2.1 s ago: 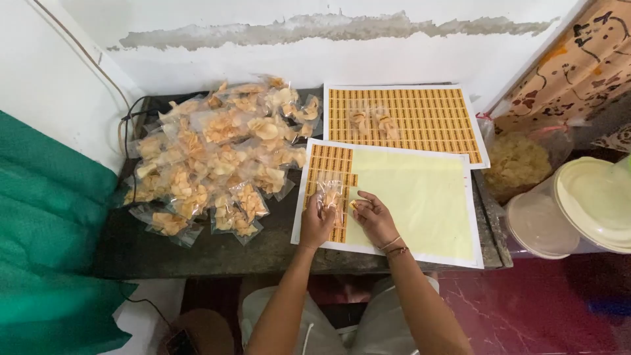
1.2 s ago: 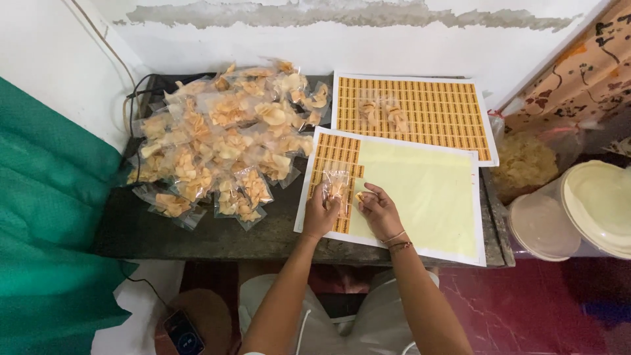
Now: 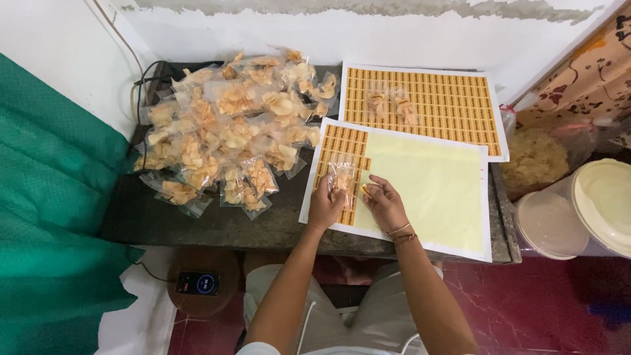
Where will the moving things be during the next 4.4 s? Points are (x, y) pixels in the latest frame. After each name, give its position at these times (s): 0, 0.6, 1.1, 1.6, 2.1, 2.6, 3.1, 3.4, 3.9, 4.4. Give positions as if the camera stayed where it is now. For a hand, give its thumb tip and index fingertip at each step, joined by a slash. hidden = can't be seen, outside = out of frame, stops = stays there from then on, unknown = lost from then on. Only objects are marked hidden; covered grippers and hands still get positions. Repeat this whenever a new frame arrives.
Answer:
small orange label sticker: (365, 188) (362, 189) (362, 181) (359, 176) (354, 178) stops
left hand: (343, 191)/(336, 177) (343, 187)/(334, 175) (341, 176)/(335, 170) (357, 186)/(347, 165) (351, 192)/(339, 161) (351, 193)/(341, 164) (348, 193)/(342, 167) (348, 194)/(344, 167) (348, 194)/(349, 171) (348, 194)/(347, 174)
right hand: (370, 190)/(370, 175) (367, 191)/(369, 174) (364, 186)/(368, 166) (361, 181)/(365, 161) (358, 178)/(364, 158) (357, 177)/(365, 160) (356, 178)/(362, 161) (356, 177)/(362, 162) stops

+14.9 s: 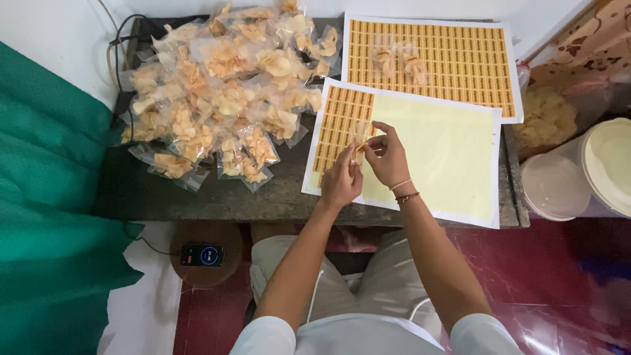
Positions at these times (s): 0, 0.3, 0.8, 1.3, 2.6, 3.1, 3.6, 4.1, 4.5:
small clear packet of chips: (360, 144) (359, 144) (360, 144) (359, 147) (348, 153) (345, 155) (347, 156) stops
small orange label sticker: (362, 147) (361, 146) (361, 147) (360, 147) (347, 152) (345, 155) (347, 155) stops
left hand: (358, 166)/(354, 143) (357, 166)/(354, 143) (357, 166)/(353, 144) (357, 167)/(351, 145) (351, 155)/(351, 157) (348, 155)/(342, 170) (347, 156)/(344, 168) (353, 158)/(346, 168) (352, 159)/(346, 169)
right hand: (366, 148)/(373, 123) (366, 147)/(374, 122) (366, 148)/(374, 124) (369, 148)/(377, 123) (357, 156)/(366, 133) (355, 157)/(364, 135) stops

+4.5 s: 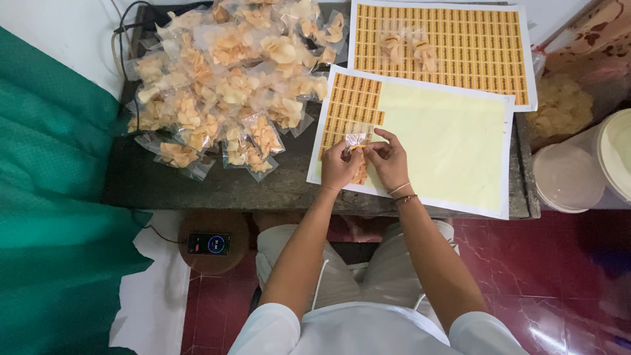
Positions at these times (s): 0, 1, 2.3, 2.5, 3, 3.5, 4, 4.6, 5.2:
right hand: (363, 150)/(374, 129) (362, 151)/(372, 130) (363, 152)/(372, 131) (363, 152)/(373, 131) (364, 151)/(376, 131) (363, 153)/(377, 129) (366, 151)/(378, 129) (360, 146)/(363, 142) (361, 142)/(366, 147)

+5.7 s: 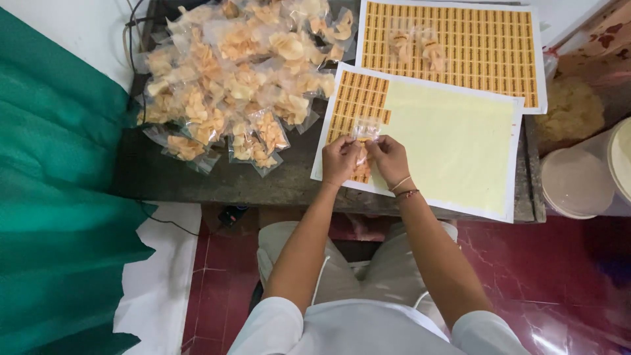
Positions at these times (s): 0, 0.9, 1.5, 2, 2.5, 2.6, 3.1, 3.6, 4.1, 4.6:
small clear packet of chips: (364, 144) (365, 144) (365, 144) (385, 134) (392, 124) (395, 122) (414, 79) (423, 44) stops
small orange label sticker: (364, 139) (366, 140) (366, 139) (387, 128) (395, 111) (400, 105) (406, 69) (417, 33) stops
left hand: (356, 142)/(358, 146) (358, 142)/(360, 147) (359, 143)/(360, 145) (356, 137)/(353, 128) (359, 141)/(355, 129) (363, 142)/(356, 127) (330, 147)/(331, 138) (326, 162)/(325, 153) (327, 165)/(326, 157) (327, 167)/(327, 153)
right hand: (366, 141)/(369, 146) (369, 144)/(369, 145) (370, 144)/(369, 144) (390, 132)/(390, 132) (408, 109)/(404, 106) (407, 107)/(406, 103) (421, 93)/(433, 68) (433, 58)/(438, 43) (443, 60)/(443, 56) (395, 121)/(408, 94)

